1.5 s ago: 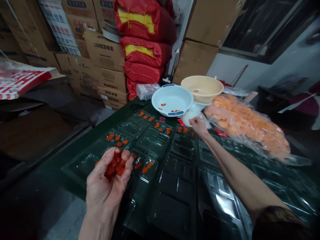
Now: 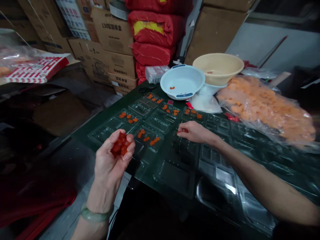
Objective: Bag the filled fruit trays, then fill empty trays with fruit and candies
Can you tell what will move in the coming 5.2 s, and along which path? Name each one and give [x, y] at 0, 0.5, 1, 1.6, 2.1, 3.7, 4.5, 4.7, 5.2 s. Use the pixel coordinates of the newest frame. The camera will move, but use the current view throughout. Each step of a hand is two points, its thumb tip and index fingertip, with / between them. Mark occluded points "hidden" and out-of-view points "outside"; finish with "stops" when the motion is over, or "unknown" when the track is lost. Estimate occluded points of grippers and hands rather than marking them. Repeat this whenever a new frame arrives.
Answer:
handful of red-orange dried fruit: [121, 145] [118, 157] [135, 165] [160, 162] [164, 152] [155, 168] [171, 169] [173, 171] [176, 172]
left hand: [121, 135]/[123, 134] [119, 146]/[122, 144] [138, 152]/[140, 150] [170, 156]/[170, 152] [174, 141]/[176, 140] [164, 158]/[163, 151] [183, 159]/[182, 154] [184, 159]/[185, 160] [189, 159]/[187, 157]
right hand: [179, 133]/[181, 135] [186, 132]/[182, 133] [182, 141]/[178, 142] [168, 149]/[160, 151] [175, 151]/[176, 154] [221, 138]/[223, 140] [220, 139]/[220, 146] [228, 146]/[229, 151] [230, 152]/[223, 152]

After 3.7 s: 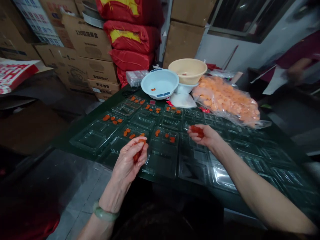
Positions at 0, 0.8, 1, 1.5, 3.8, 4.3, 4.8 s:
handful of red-orange dried fruit: [138, 153] [152, 152] [154, 153] [157, 154] [154, 137] [153, 138] [148, 138]
left hand: [145, 144]/[144, 140] [160, 142]/[161, 139] [162, 142]/[163, 143] [166, 141]/[166, 142] [160, 131]/[159, 136] [160, 132]/[158, 136] [155, 131]/[154, 134]
right hand: [193, 125]/[194, 126] [193, 126]/[194, 132] [199, 130]/[200, 134] [202, 136]/[198, 137] [195, 109]/[196, 110] unknown

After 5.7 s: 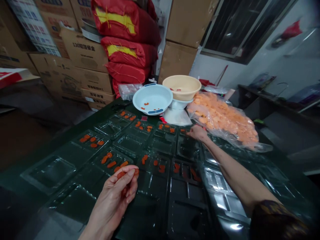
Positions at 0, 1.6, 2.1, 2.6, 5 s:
handful of red-orange dried fruit: [125, 181] [160, 175] [152, 166] [151, 169] hidden
left hand: [137, 170]/[137, 170] [168, 156]/[163, 161] [157, 160]/[154, 159] [159, 162]/[154, 166] unknown

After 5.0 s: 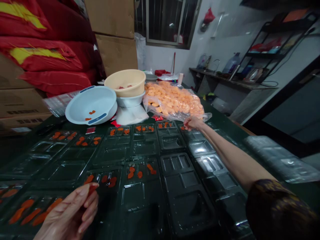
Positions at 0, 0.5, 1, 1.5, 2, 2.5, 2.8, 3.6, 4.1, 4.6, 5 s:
light blue plastic basin: [91, 105] [91, 105] [91, 105] [91, 105] [91, 105] [91, 105] [94, 106] [78, 103] [85, 106] [88, 114] [74, 126]
small batch of red-orange dried fruit: [90, 115] [90, 115] [90, 115] [90, 115] [90, 115] [98, 116] [103, 117] [107, 117] [100, 128] [96, 130] [93, 132]
right hand: [182, 122]/[182, 123] [164, 135]/[154, 147] [187, 132]/[188, 129] [203, 115]/[201, 116] [193, 122]/[198, 121] unknown

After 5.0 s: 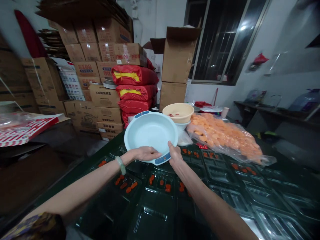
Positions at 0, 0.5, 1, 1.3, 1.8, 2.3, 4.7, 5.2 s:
light blue plastic basin: [151, 136] [153, 130] [159, 127] [155, 127] stops
small batch of red-orange dried fruit: [154, 143] [152, 144] [140, 128] [141, 134] [196, 151] [235, 160] [213, 173] [221, 178]
left hand: [161, 156]/[156, 161] [158, 149]/[153, 148] [143, 118]/[141, 122] [144, 125]/[142, 129] [200, 148]/[195, 152] [229, 144]/[229, 151] [210, 169]/[210, 165] [216, 175]/[214, 169]
right hand: [169, 142]/[167, 143] [167, 136]/[167, 136] [164, 131]/[163, 133] [160, 132]/[152, 136] unknown

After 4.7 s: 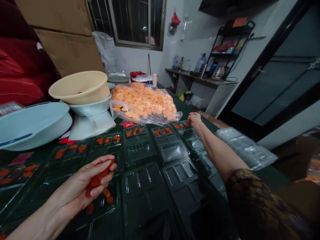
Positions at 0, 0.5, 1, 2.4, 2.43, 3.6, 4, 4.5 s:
small batch of red-orange dried fruit: [98, 178] [103, 184] hidden outside outside outside outside outside
left hand: [110, 165]/[112, 157] [114, 171]/[113, 163] unknown
right hand: [188, 112]/[189, 113] [199, 115]/[198, 116] [207, 131]/[208, 125] [215, 160]/[213, 157] [215, 160]/[214, 157] [183, 207]/outside [204, 207]/[198, 198] [210, 149]/[210, 155]

